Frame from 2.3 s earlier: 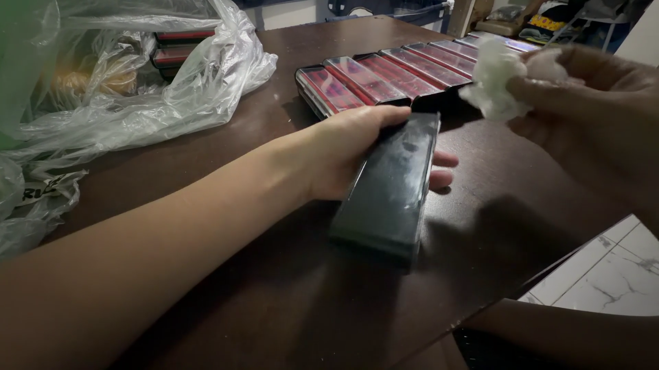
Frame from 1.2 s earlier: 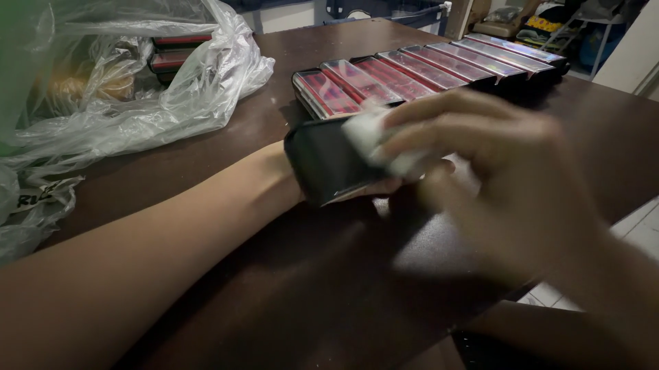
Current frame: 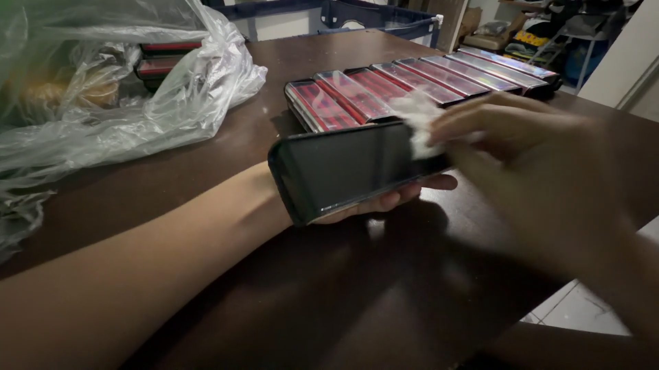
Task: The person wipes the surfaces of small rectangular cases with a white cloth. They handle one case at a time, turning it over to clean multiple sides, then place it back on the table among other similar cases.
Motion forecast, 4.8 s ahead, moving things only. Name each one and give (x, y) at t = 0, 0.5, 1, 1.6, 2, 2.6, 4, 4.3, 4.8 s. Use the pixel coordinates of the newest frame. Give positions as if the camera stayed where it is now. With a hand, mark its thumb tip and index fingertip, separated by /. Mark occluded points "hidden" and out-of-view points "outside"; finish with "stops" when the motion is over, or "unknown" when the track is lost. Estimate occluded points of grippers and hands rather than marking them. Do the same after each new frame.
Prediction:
black rectangular case: (355, 168) (361, 165) (362, 161) (365, 183) (361, 182) (362, 176) (367, 174) (355, 181) (358, 167)
crumpled white cloth: (420, 123) (436, 132) (412, 132) (381, 184) (356, 185) (419, 130) (443, 140) (350, 179) (380, 156)
left hand: (387, 146)/(429, 152) (387, 140)/(426, 150) (383, 132)/(423, 146) (394, 142)/(415, 152) (396, 131)/(422, 141) (394, 131)/(420, 148) (386, 138)/(421, 154) (391, 151)/(401, 159) (393, 125)/(419, 132)
right hand: (440, 144)/(429, 130) (445, 131)/(433, 115) (429, 145)/(428, 125) (402, 206)/(393, 184) (388, 211)/(372, 194) (433, 147)/(424, 131) (440, 152)/(441, 139) (385, 208)/(376, 187) (416, 162)/(387, 149)

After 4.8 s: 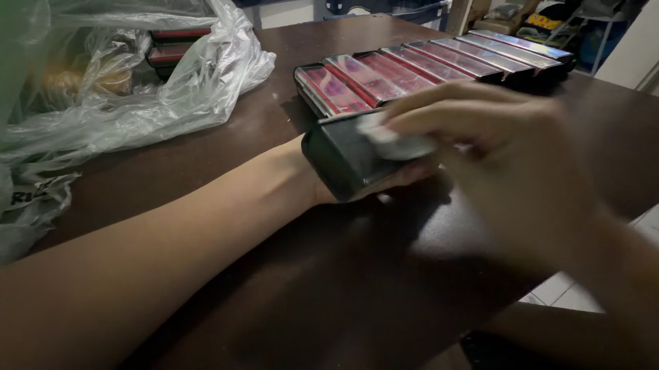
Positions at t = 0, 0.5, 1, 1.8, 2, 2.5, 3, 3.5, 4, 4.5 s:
black rectangular case: (366, 151) (369, 154) (376, 149) (367, 152) (376, 146) (375, 159) (371, 152) (368, 155) (361, 163) (366, 165)
crumpled white cloth: (389, 138) (395, 133) (435, 119) (383, 128) (430, 114) (424, 117) (415, 116) (387, 135) (356, 180) (368, 174)
left hand: (401, 108)/(427, 115) (394, 114)/(431, 127) (407, 116)/(443, 131) (397, 111)/(432, 123) (396, 115)/(438, 135) (399, 117)/(436, 137) (409, 115)/(447, 131) (400, 120)/(430, 123) (404, 118)/(424, 136) (407, 140)/(418, 147)
right hand: (425, 143)/(396, 130) (425, 138)/(407, 123) (450, 129)/(434, 103) (433, 152)/(404, 135) (438, 127)/(427, 112) (444, 126)/(428, 106) (451, 138)/(425, 118) (431, 140)/(409, 129) (405, 183)/(388, 176) (419, 179)/(398, 169)

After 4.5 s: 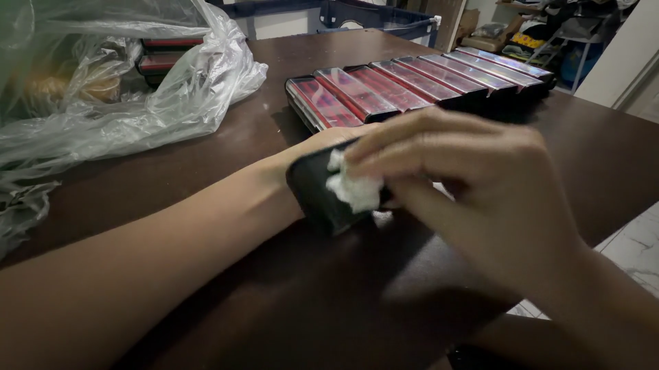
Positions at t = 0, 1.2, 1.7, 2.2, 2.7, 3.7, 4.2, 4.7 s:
black rectangular case: (355, 175) (362, 167) (363, 169) (362, 168) (361, 171) (374, 166) (357, 162) (362, 160)
crumpled white cloth: (355, 185) (422, 144) (424, 145) (385, 175) (355, 184) (447, 130) (435, 157) (460, 134)
left hand: (395, 150)/(406, 158) (380, 129)/(417, 149) (381, 126)/(423, 146) (383, 135)/(402, 158) (396, 134)/(414, 152) (403, 97)/(439, 144) (391, 92)/(422, 140) (396, 92)/(419, 147)
right hand: (405, 190)/(385, 180) (443, 148)/(414, 129) (448, 151)/(417, 133) (416, 192)/(388, 175) (401, 198)/(364, 176) (439, 143)/(438, 122) (463, 175)/(422, 159) (457, 150)/(445, 123)

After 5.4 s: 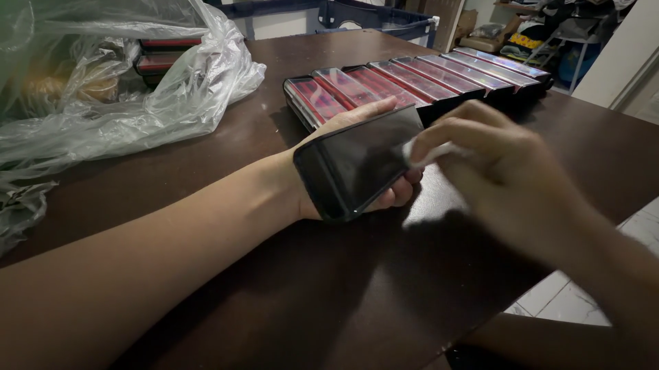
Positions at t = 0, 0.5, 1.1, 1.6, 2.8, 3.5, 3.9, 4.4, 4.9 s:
black rectangular case: (359, 161) (357, 162) (378, 169) (367, 165) (374, 173) (377, 170) (383, 174) (388, 183) (390, 185)
crumpled white cloth: (427, 153) (433, 160) (474, 135) (485, 167) (497, 176) (501, 169) (495, 159) (486, 152) (496, 151)
left hand: (394, 96)/(421, 144) (393, 94)/(421, 151) (406, 98)/(424, 155) (399, 100)/(434, 153) (405, 116)/(437, 164) (403, 115)/(438, 159) (407, 117)/(441, 165) (413, 121)/(445, 172) (420, 123)/(444, 176)
right hand: (433, 164)/(412, 162) (452, 159)/(418, 154) (473, 118)/(456, 117) (463, 134)/(454, 146) (466, 150)/(463, 154) (473, 144)/(469, 151) (474, 137)/(472, 145) (469, 123)/(466, 131) (475, 124)/(477, 134)

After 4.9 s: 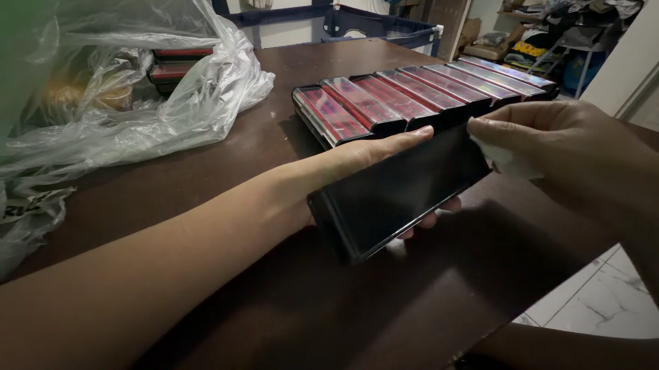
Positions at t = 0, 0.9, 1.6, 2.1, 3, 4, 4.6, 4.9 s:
crumpled white cloth: (505, 157) (503, 170) (498, 156) (512, 182) (503, 173) (494, 159) (491, 152) (505, 175)
left hand: (429, 130)/(453, 182) (423, 131)/(455, 180) (422, 127)/(450, 174) (422, 128)/(453, 178) (425, 124)/(458, 179) (421, 128)/(453, 180) (414, 126)/(452, 177) (414, 127)/(449, 172)
right hand: (483, 130)/(485, 141) (475, 140)/(469, 149) (479, 130)/(480, 137) (481, 157)/(479, 165) (479, 137)/(470, 145) (473, 125)/(463, 135) (466, 118)/(460, 117) (473, 148)/(472, 164)

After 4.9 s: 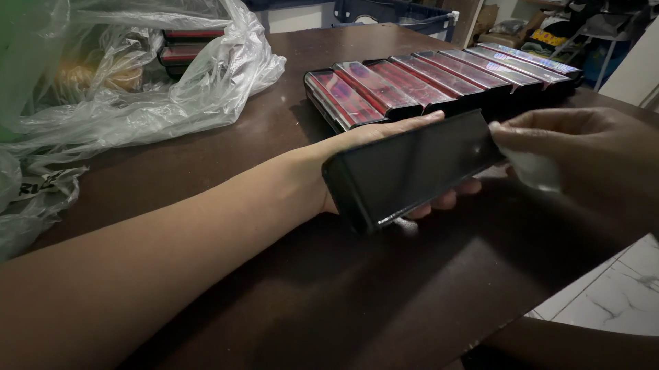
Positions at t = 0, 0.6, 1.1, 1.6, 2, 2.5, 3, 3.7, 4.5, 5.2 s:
black rectangular case: (412, 169) (414, 172) (410, 169) (411, 164) (415, 174) (411, 169) (416, 168) (456, 149) (439, 157) (447, 146)
crumpled white cloth: (529, 165) (518, 149) (532, 171) (535, 163) (524, 151) (537, 171) (521, 151) (534, 126) (432, 143) (457, 144)
left hand: (437, 112)/(472, 160) (438, 114)/(471, 168) (434, 113)/(468, 160) (434, 110)/(474, 148) (442, 115)/(476, 172) (438, 111)/(472, 157) (438, 108)/(479, 160) (425, 118)/(483, 156) (426, 117)/(459, 134) (428, 113)/(459, 140)
right hand: (495, 136)/(493, 154) (495, 117)/(486, 127) (503, 136)/(496, 151) (501, 133)/(498, 149) (501, 115)/(486, 131) (504, 140)/(499, 155) (494, 116)/(485, 123) (527, 105)/(521, 114) (467, 145)/(445, 124) (443, 150)/(460, 117)

